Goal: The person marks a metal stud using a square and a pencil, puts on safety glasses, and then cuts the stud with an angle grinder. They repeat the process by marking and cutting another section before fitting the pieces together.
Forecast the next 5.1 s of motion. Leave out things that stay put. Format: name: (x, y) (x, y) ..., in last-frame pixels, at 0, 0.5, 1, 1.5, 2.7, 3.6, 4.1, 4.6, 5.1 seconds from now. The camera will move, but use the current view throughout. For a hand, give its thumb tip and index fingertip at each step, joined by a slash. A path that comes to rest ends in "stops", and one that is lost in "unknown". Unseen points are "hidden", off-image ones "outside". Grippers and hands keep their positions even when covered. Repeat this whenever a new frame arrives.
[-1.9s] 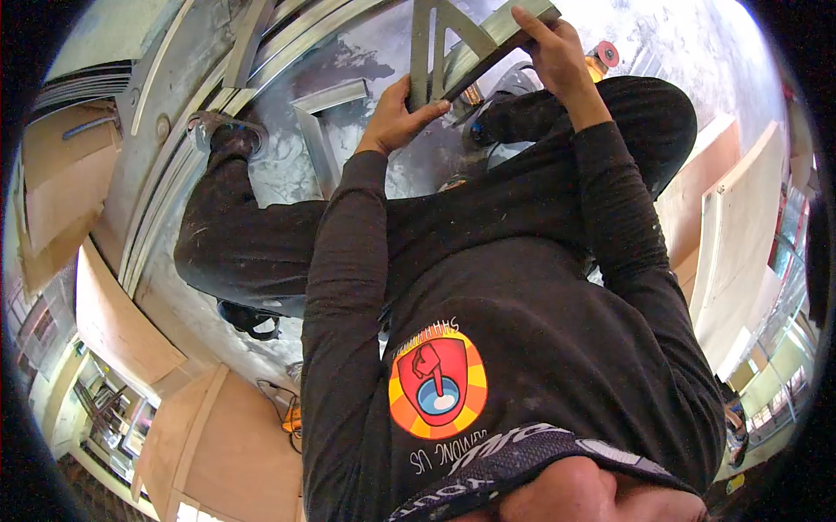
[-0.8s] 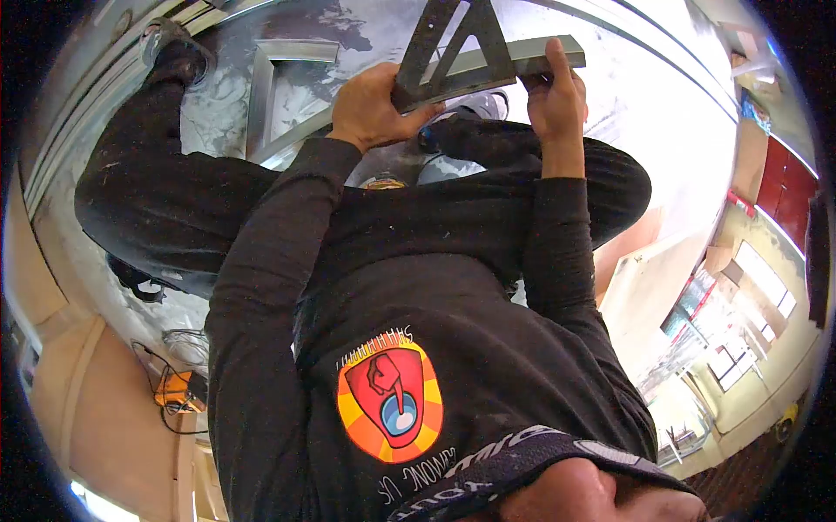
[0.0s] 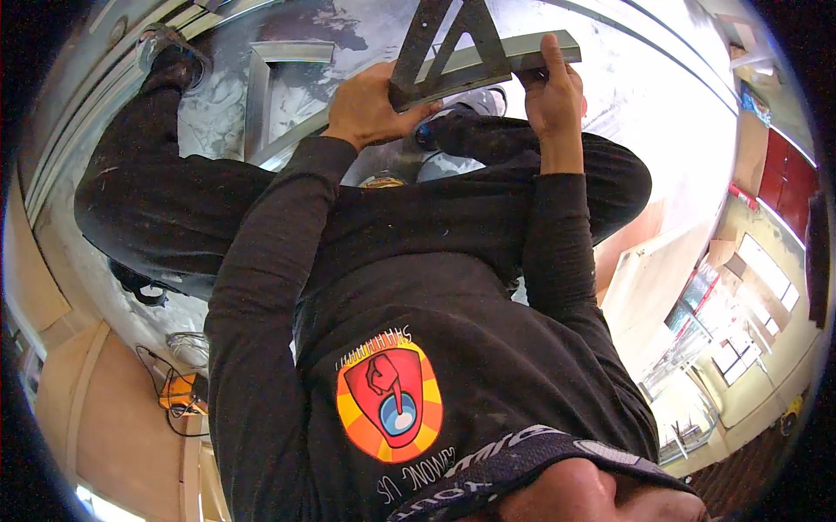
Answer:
triangular metal speed square: (452, 50) (453, 50) (451, 50) (453, 50) (442, 41) (433, 30) (445, 50) stops
left hand: (436, 107)/(418, 76) (437, 108)/(420, 76) (439, 108)/(422, 79) (437, 104)/(421, 80) (434, 101)/(413, 77) (416, 95)/(411, 70) (423, 101)/(403, 40) (422, 106)/(407, 56) (422, 107)/(406, 58)
right hand: (554, 39)/(529, 42) (557, 40)/(530, 43) (553, 40)/(531, 44) (549, 69)/(544, 69) (523, 84)/(522, 67) (561, 47)/(543, 41) (575, 48)/(554, 38) (580, 59)/(560, 36) (580, 60)/(559, 37)

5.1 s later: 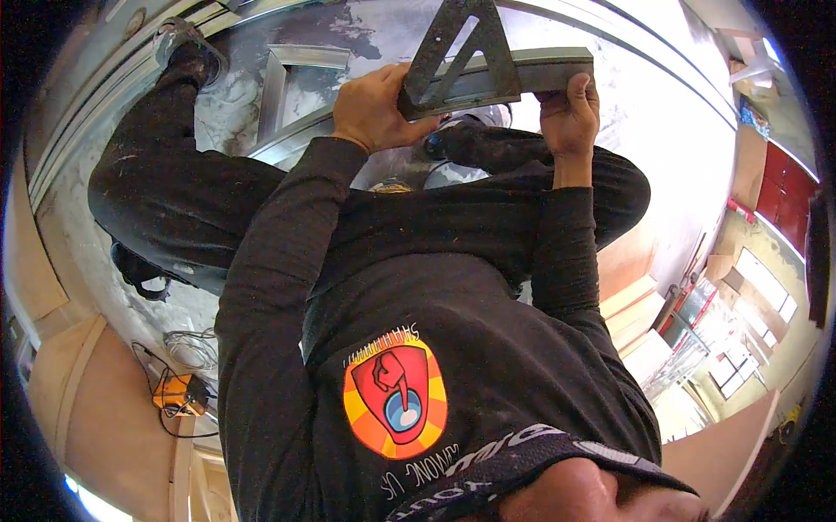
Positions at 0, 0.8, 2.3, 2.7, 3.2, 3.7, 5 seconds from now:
long metal stud: (451, 84) (456, 91) (456, 74) (450, 80) (440, 77) stops
left hand: (436, 117)/(423, 69) (440, 121)/(425, 79) (427, 109)/(416, 70) (419, 111)/(417, 73) (426, 106)/(415, 61) stops
right hand: (586, 77)/(567, 54) (530, 92)/(528, 74) (545, 111)/(541, 101) (570, 71)/(550, 55) (573, 52)/(552, 46) (571, 56)/(552, 48) (526, 89)/(527, 73)

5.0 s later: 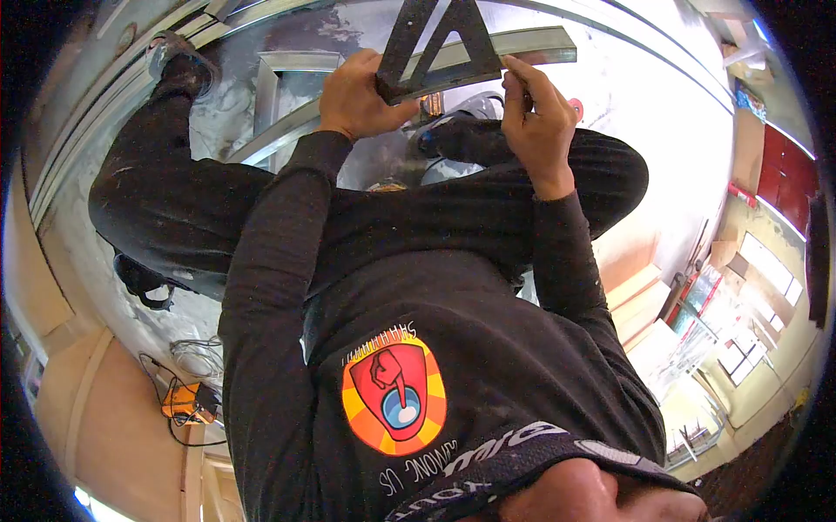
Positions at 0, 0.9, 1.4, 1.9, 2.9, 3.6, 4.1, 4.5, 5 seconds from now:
long metal stud: (425, 65) (434, 55) (417, 56) (351, 90) (376, 77) stops
triangular metal speed square: (438, 47) (425, 44) (349, 10) (286, 66) (252, 64) (279, 50) stops
short yellow pencil: (506, 72) hidden hidden hidden hidden hidden (406, 89) stops
clear safety glasses: hidden hidden hidden hidden hidden (551, 213) (599, 227) (673, 335) (635, 456)
left hand: (414, 100)/(398, 74) (413, 95)/(402, 70) (379, 75)/(364, 48) (312, 78)/(279, 71) (308, 70)/(259, 64) (325, 62)/(293, 39) (501, 47)/(496, 25) (690, 324)/(698, 295) outside
right hand: (511, 77)/(510, 60) (529, 81)/(521, 75) (517, 19)/(504, 20) (474, 36)/(464, 45) (465, 18)/(471, 30) (540, 221)/(553, 214) (599, 224)/(601, 219) (690, 359)/(689, 341) (670, 475)/(668, 476)

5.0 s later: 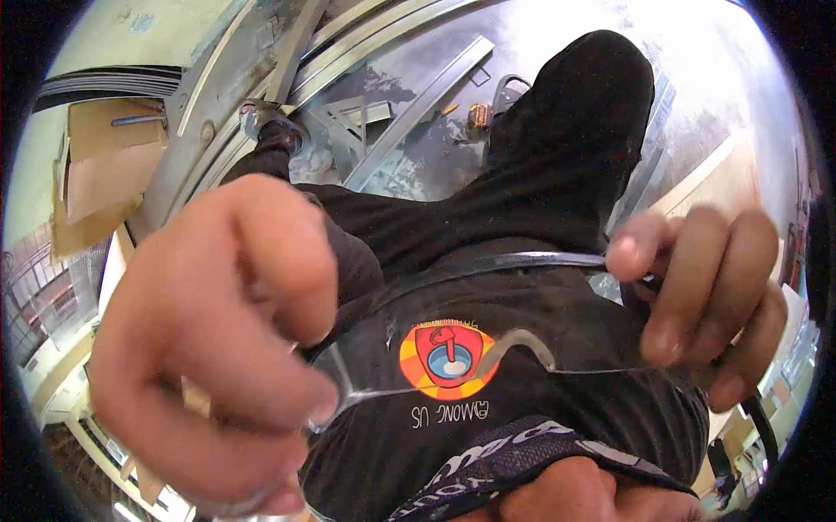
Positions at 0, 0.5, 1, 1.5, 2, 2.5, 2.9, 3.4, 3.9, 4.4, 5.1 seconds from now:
long metal stud: (415, 111) (415, 111) (415, 111) (415, 111) (423, 103) (445, 44) (440, 38) (458, 27) (458, 27) (458, 27) (473, 54)
clear safety glasses: (503, 320) (527, 333) (605, 464) hidden hidden hidden hidden hidden hidden hidden hidden
yellow angle grinder: (598, 88) (598, 88) (598, 88) (598, 88) (598, 88) (597, 92) (598, 89) (571, 54) (569, 56) (572, 65) (592, 79)
left hand: (282, 487)/(275, 469) outside outside (279, 49)/(267, 22) (425, 127)/(407, 107) (485, 37)/(486, 26) (459, 49)/(465, 34) (576, 107)/(558, 96) (586, 114)/(577, 115) (579, 119)/(570, 109) (499, 75)/(501, 56)
right hand: (688, 429)/(686, 433) (728, 475)/(731, 475) (720, 451)/(740, 458) unknown

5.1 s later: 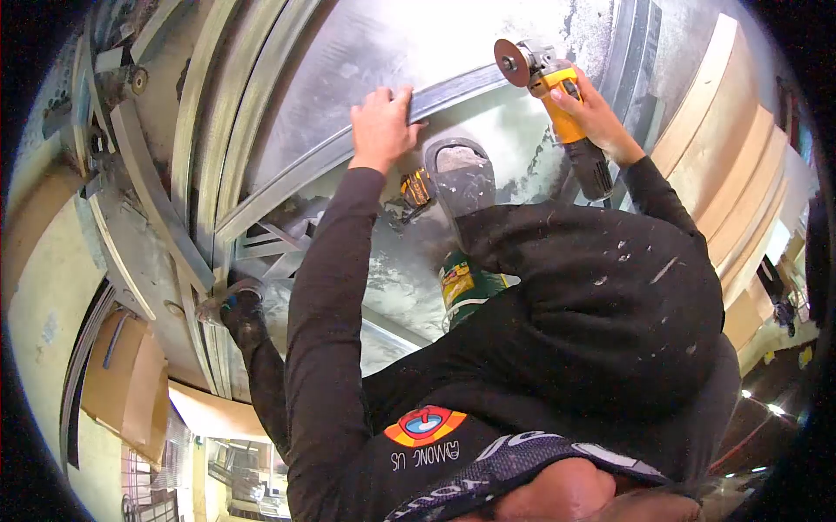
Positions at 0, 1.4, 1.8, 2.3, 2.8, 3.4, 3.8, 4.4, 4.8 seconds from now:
long metal stud: (366, 134) (393, 108) stops
yellow angle grinder: (564, 115) (580, 134) (580, 135) (581, 133) (578, 131) stops
left hand: (415, 124)/(404, 89) (394, 123)/(376, 104) (408, 123)/(376, 105) stops
right hand: (552, 89)/(552, 66) (560, 109)/(562, 89) (560, 109)/(562, 89) (559, 105)/(557, 88) (559, 104)/(558, 90) (557, 104)/(555, 90) (555, 100)/(557, 84) stops

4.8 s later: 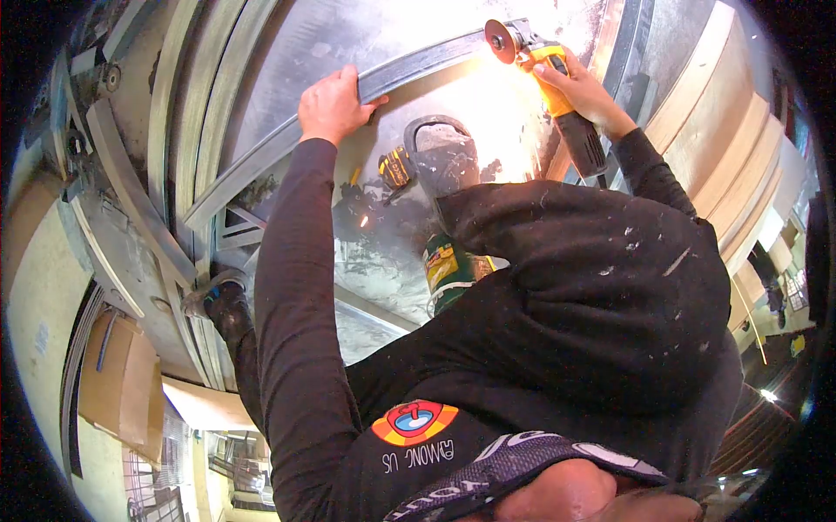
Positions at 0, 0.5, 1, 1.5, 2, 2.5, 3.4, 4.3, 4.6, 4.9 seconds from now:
long metal stud: (362, 87) (362, 88) (361, 88) (361, 89) (361, 89) (361, 88) (356, 85) (354, 85) (347, 75) (344, 71)
right hand: (538, 69)/(538, 56) (537, 70)/(537, 57) (538, 67)/(537, 56) (537, 63)/(537, 52) (536, 63)/(533, 50) (536, 60)/(542, 52) (547, 73)/(545, 51) (534, 73)/(537, 48) (541, 69)/(541, 43) (533, 64)/(539, 35)

